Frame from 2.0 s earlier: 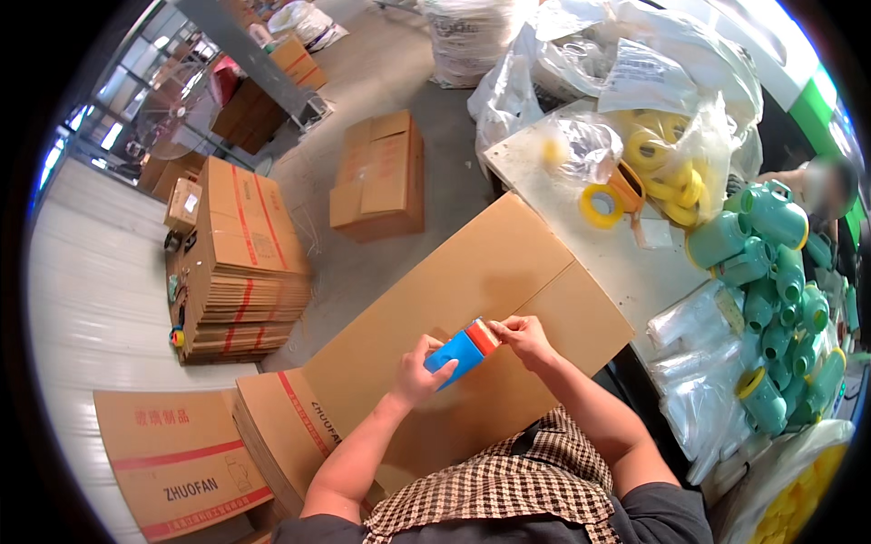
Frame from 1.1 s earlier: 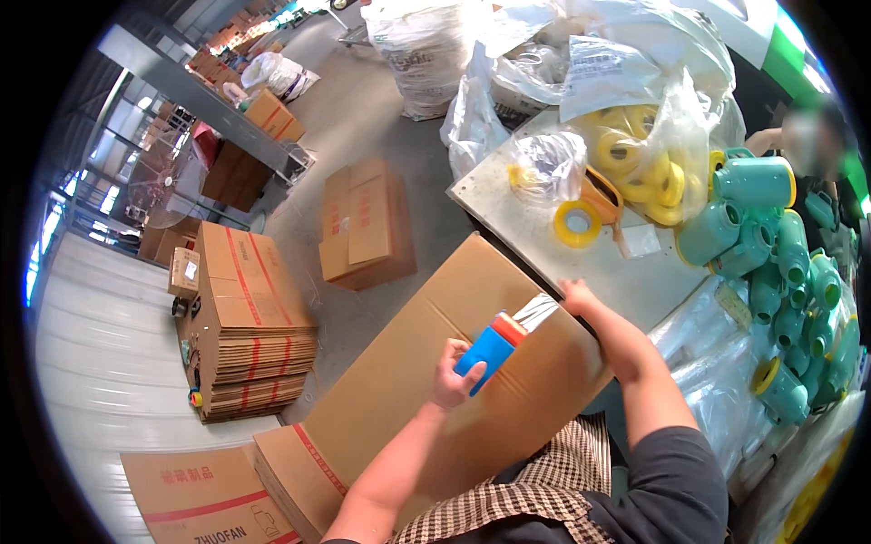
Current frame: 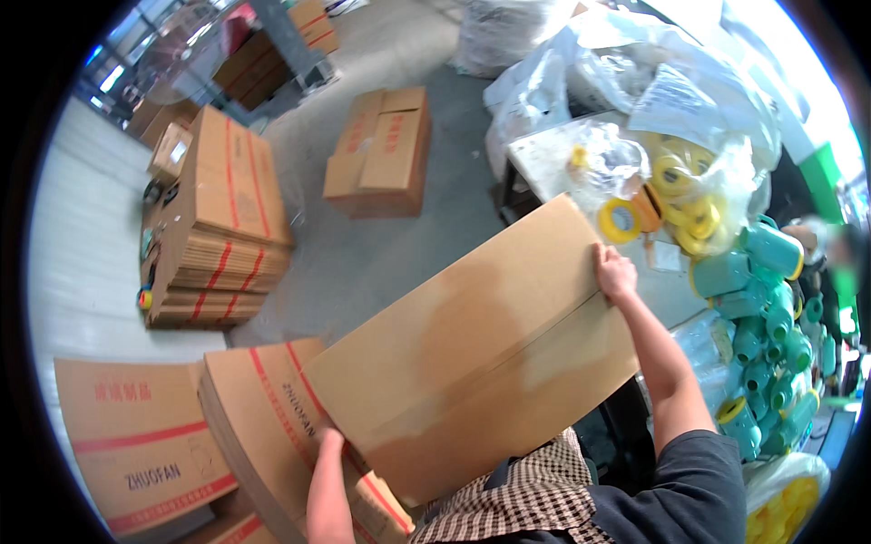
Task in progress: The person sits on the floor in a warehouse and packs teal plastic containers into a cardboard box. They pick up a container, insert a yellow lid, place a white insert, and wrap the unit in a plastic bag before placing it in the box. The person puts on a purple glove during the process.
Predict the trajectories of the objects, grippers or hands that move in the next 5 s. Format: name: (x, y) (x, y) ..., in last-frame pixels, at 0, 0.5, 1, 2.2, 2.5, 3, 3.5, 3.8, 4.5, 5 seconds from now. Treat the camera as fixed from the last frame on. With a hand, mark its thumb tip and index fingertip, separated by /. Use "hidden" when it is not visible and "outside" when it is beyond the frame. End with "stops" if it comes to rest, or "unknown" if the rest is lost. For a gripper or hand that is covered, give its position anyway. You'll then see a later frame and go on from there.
blue tape dispenser: hidden hidden (238, 345) (644, 287) stops
large cardboard box: (470, 354) (425, 315) (443, 298) (491, 283) (491, 283) (465, 330) (464, 347) (464, 339) (525, 386) (625, 443)
left hand: (338, 407)/(336, 401) (235, 408)/(240, 402) (226, 341)/(220, 333) (574, 432)/(569, 431) (591, 453)/(592, 454) (504, 412)/(538, 369) (460, 439)/(462, 434) (498, 430)/(493, 395) (555, 395)/(551, 378) (628, 397)/(625, 394)
right hand: (598, 244)/(605, 259) (662, 309)/(658, 288) (601, 462)/(601, 454) (628, 494)/(609, 503) (589, 470)/(582, 468) (612, 464)/(614, 459) (554, 408)/(554, 405) (539, 428)/(533, 410) (628, 471)/(634, 472) (664, 479)/(664, 482)

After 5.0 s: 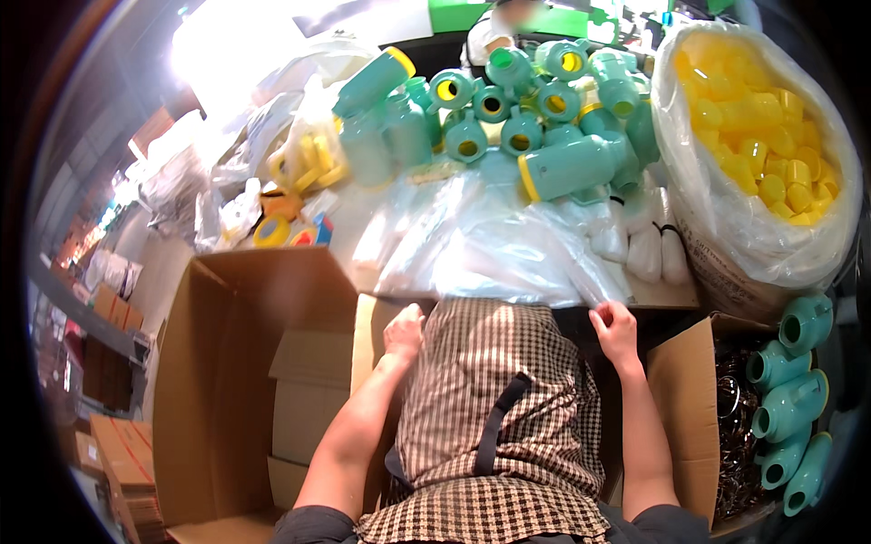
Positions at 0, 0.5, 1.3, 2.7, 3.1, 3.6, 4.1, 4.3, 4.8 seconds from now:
teal jug with yellow base: (569, 167) (557, 162) (533, 364) (515, 349) (515, 355) (513, 343) (513, 362) (514, 375) (511, 393)
thin metal ring: hidden hidden hidden (546, 275) (528, 315) (519, 321) (515, 347) (516, 364) (512, 386)
left hand: (423, 316)/(417, 318) (416, 353)/(413, 351) (538, 307)/(540, 295) (482, 321)/(490, 289) (510, 348)/(500, 294) (508, 323)/(502, 290) (487, 336)/(495, 320) (485, 351)/(495, 336) (480, 362)/(495, 355)
right hand: (593, 314)/(601, 314) (580, 180)/(586, 168) (744, 406)/(752, 400) (585, 260)/(568, 254) (540, 311)/(532, 299) (510, 331)/(533, 290) (549, 339)/(536, 315) (552, 352)/(536, 332) (548, 363)/(530, 358)

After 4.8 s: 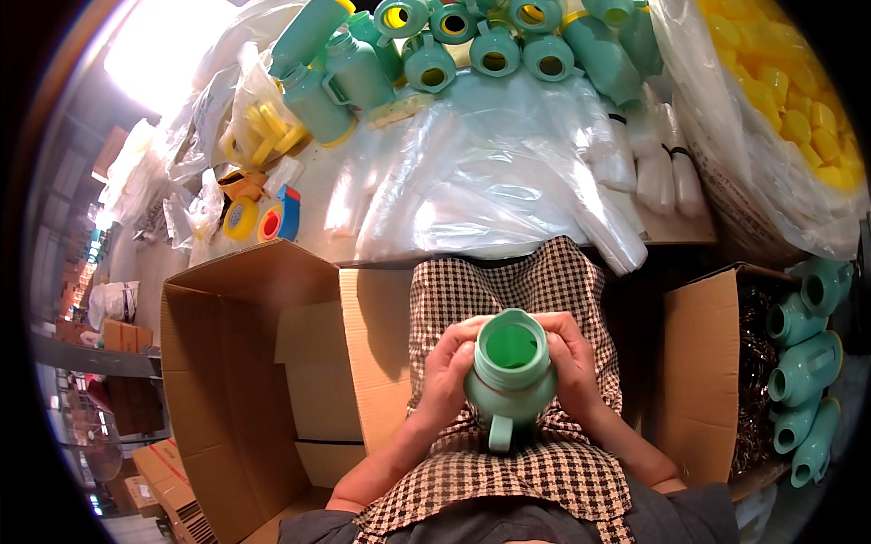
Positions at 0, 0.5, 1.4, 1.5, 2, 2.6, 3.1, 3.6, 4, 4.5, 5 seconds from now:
teal jug with yellow base: (510, 374) (498, 345) (456, 327) (461, 308) (420, 262) (558, 343) (552, 338) (516, 292) stops
thin metal ring: (510, 366) (494, 322) (473, 301) (471, 299) (460, 289) hidden hidden hidden hidden hidden hidden
yellow cup lid: hidden hidden hidden (834, 149) (778, 138) hidden hidden hidden hidden hidden hidden
clear plastic bag: hidden hidden hidden hidden hidden (484, 172) (481, 201) (464, 186) (470, 187) (456, 167) (455, 163)
left hand: (471, 344)/(487, 330) (477, 326)/(478, 296) (380, 279)/(380, 266) (393, 313)/(398, 291) (437, 320)/(418, 289) (491, 380)/(496, 344) (494, 372)/(494, 343) (446, 270)/(445, 251) (427, 196)/(430, 192) (451, 180)/(445, 189) (443, 176)/(440, 173)
right hand: (548, 336)/(527, 328) (520, 316)/(507, 294) (801, 100)/(804, 79) (816, 173)/(818, 150) (781, 161)/(814, 133) (486, 168)/(500, 151) (488, 214)/(488, 200) (472, 201)/(473, 193) (521, 173)/(516, 178) (463, 167)/(464, 168) (471, 174)/(473, 167)

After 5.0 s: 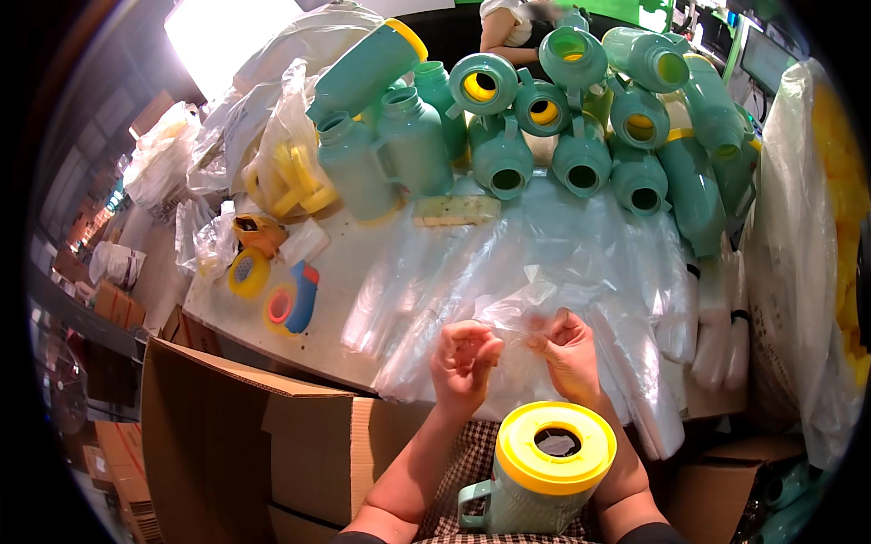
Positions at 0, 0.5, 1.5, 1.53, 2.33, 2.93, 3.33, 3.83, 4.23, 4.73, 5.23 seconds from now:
teal jug with yellow base: (542, 473) (542, 473) (451, 437) (382, 417) (362, 419) (354, 425) (347, 431) (336, 440) stops
yellow cup lid: hidden hidden outside (398, 541) (361, 404) (354, 408) (348, 412) (337, 419) stops
clear plastic bag: (517, 316) (502, 352) (453, 419) (381, 409) (355, 420) (348, 428) (342, 436) (331, 449) stops
teal jug with yellow base: hidden (485, 13) (485, 13) (485, 13) (521, 24) outside outside outside outside outside outside
thin metal ring: hidden hidden hidden hidden hidden hidden hidden hidden (780, 476) (552, 512) (554, 525)
left hand: (503, 341)/(498, 331) (449, 350)/(462, 335) (440, 509)/(449, 481) (409, 504)/(417, 477) (331, 417)/(345, 410) (381, 514)/(412, 414) (569, 516)/(580, 470) (548, 517)/(533, 481) (501, 515)/(521, 484) (517, 539)/(532, 462) (524, 543)/(546, 471)
right hand: (535, 342)/(538, 329) (567, 344)/(558, 318) outside outside (511, 68)/(508, 45) (551, 538)/(594, 520) (742, 514)/(746, 511) (726, 490)/(732, 487) (780, 498)/(777, 497) (606, 509)/(593, 505) outside

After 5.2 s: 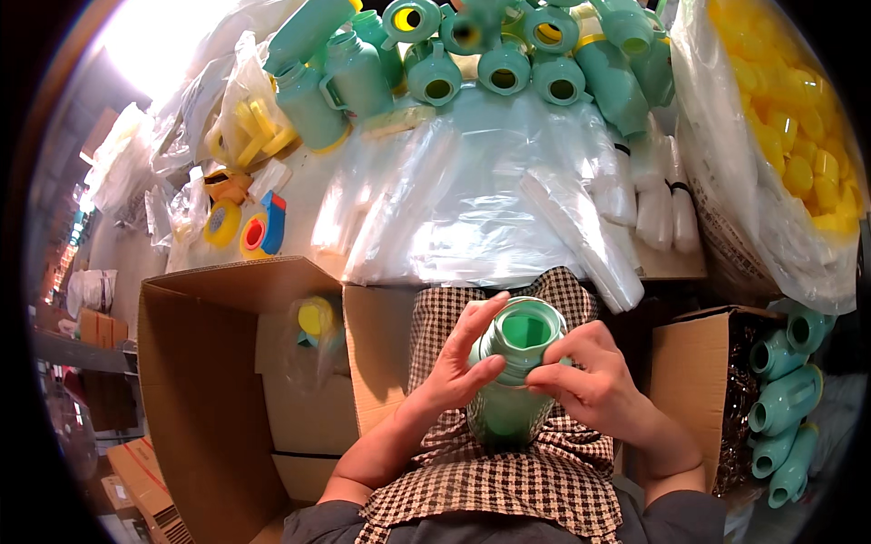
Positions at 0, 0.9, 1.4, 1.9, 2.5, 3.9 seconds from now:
teal jug with yellow base: (514, 374) (515, 391) (507, 463) (478, 443) (447, 284) (498, 295)
thin metal ring: (521, 350) (513, 385) (502, 457) (426, 455) (472, 340) (438, 344)
left hand: (496, 371)/(500, 295) (472, 369)/(489, 355) (464, 421)/(484, 405) (436, 361)/(449, 361) (418, 350)/(408, 315) (271, 252)/(279, 244)
right hand: (541, 387)/(542, 378) (559, 366)/(543, 339) (523, 420)/(517, 409) (432, 434)/(423, 409) (762, 156)/(773, 128) (622, 245)/(650, 199)

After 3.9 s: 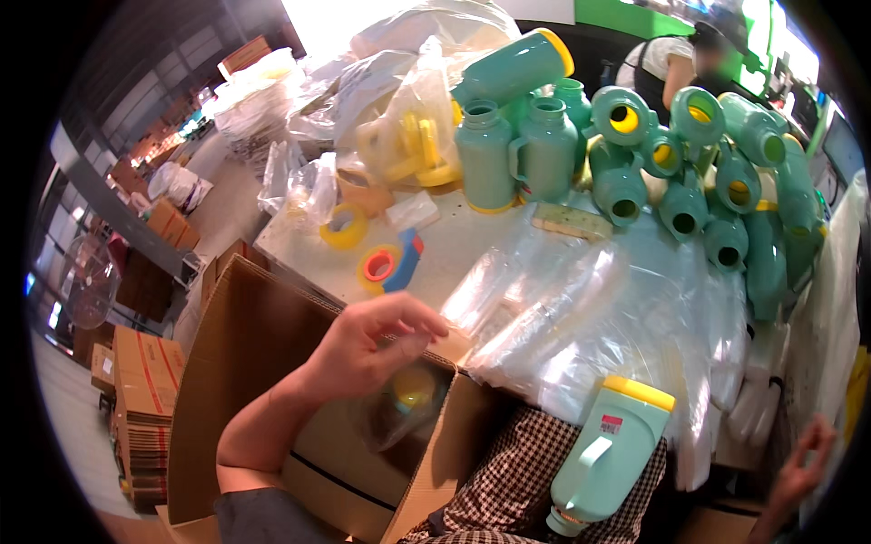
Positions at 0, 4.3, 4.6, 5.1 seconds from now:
teal jug with yellow base: (610, 456) hidden (662, 285) (682, 307)
thin metal ring: (572, 515) hidden (636, 334) (651, 346)
purple glove: hidden (302, 197) (349, 130) (424, 250)
left hand: (426, 342)/(439, 336) (320, 190)/(319, 187) (316, 119)/(318, 114) (386, 150)/(412, 129)

